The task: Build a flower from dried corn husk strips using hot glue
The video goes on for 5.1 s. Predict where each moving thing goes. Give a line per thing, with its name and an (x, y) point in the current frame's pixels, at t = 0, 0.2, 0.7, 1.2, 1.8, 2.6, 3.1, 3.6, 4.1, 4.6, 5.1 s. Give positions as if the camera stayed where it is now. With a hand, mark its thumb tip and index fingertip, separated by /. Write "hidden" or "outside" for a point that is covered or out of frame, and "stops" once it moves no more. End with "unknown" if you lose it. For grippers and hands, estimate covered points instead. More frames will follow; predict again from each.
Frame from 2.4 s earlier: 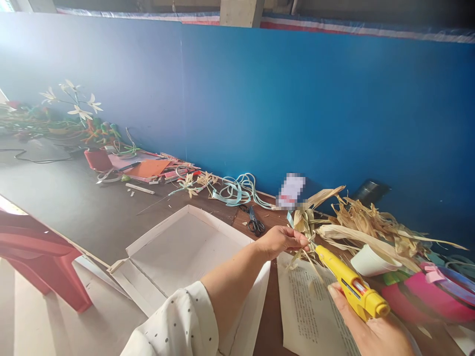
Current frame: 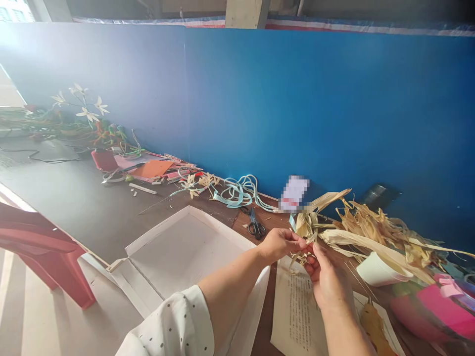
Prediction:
left hand: (310, 244)/(304, 246) (311, 247)/(304, 246) (312, 247)/(304, 248) (313, 249)/(305, 247) (313, 251)/(306, 248) (309, 244)/(304, 244) (309, 245)/(303, 244) (310, 245)/(304, 245) (308, 240)/(302, 241) (305, 237)/(300, 239) (304, 236)/(299, 237)
right hand: (312, 242)/(308, 241) (311, 244)/(308, 242) (312, 244)/(308, 242) (314, 242)/(310, 244) (313, 242)/(310, 245) (318, 241)/(313, 237) (312, 244)/(310, 240) (313, 244)/(310, 240) (331, 246)/(331, 242) (315, 271)/(318, 279) (295, 267)/(294, 267)

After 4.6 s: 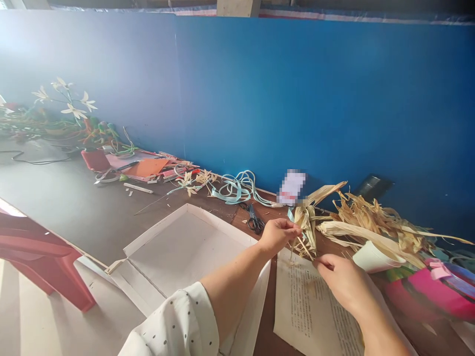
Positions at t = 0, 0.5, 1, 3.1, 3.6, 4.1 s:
right hand: (316, 262)/(318, 271) (295, 260)/(294, 260) (293, 262)/(292, 267) (296, 269)/(288, 266) unknown

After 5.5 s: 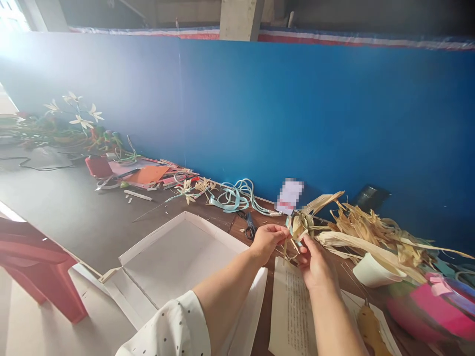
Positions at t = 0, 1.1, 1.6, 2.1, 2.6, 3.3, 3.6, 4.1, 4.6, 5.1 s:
narrow corn husk petal strip: (297, 246) (297, 235) (303, 234) stops
left hand: (292, 230)/(289, 235) (297, 236)/(292, 239) (300, 236)/(294, 241) stops

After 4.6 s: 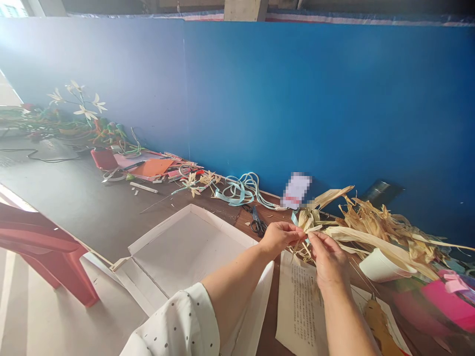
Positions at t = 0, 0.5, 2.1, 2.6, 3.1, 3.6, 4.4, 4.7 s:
yellow hot glue gun: (379, 324) (379, 324) (379, 324) (362, 292) (350, 269) (338, 267) (334, 267) (333, 267)

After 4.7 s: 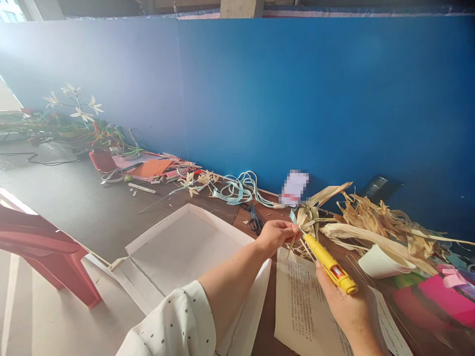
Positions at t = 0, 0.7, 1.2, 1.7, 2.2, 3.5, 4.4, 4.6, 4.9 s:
yellow hot glue gun: (329, 263) (330, 263) (329, 264) (337, 267) (358, 310) (361, 313) stops
right hand: (318, 267)/(325, 272) (319, 268)/(327, 273) (319, 268)/(325, 271) (325, 266)/(332, 266) (390, 328)/(367, 310) (305, 232)/(306, 232) stops

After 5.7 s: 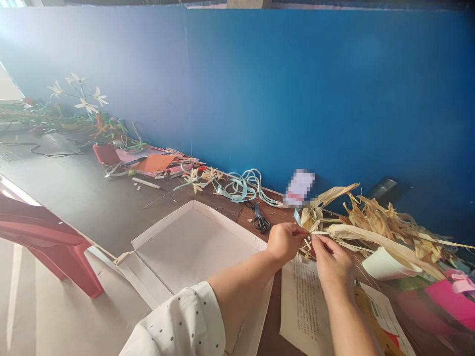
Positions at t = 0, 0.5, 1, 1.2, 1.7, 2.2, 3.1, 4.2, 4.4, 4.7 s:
small corn husk flower in progress: (312, 233) (309, 230) (307, 225) (309, 226) (310, 226) (312, 228) (314, 227) (320, 228) (320, 229) (316, 231)
left hand: (305, 234)/(309, 233) (306, 231)/(305, 230) (308, 226)/(303, 228) (312, 227)/(305, 229) (312, 229)/(305, 229) (314, 229)/(307, 230) (316, 229)/(312, 231) (318, 249)/(328, 234) (318, 251)/(330, 241) (310, 237)/(313, 232)
right hand: (313, 235)/(312, 236) (311, 235)/(313, 232) (299, 235)/(299, 235) (304, 237)/(302, 235) (306, 234)/(307, 236) (309, 235)/(308, 236) (314, 236)/(314, 230) (321, 236)/(321, 233) stops

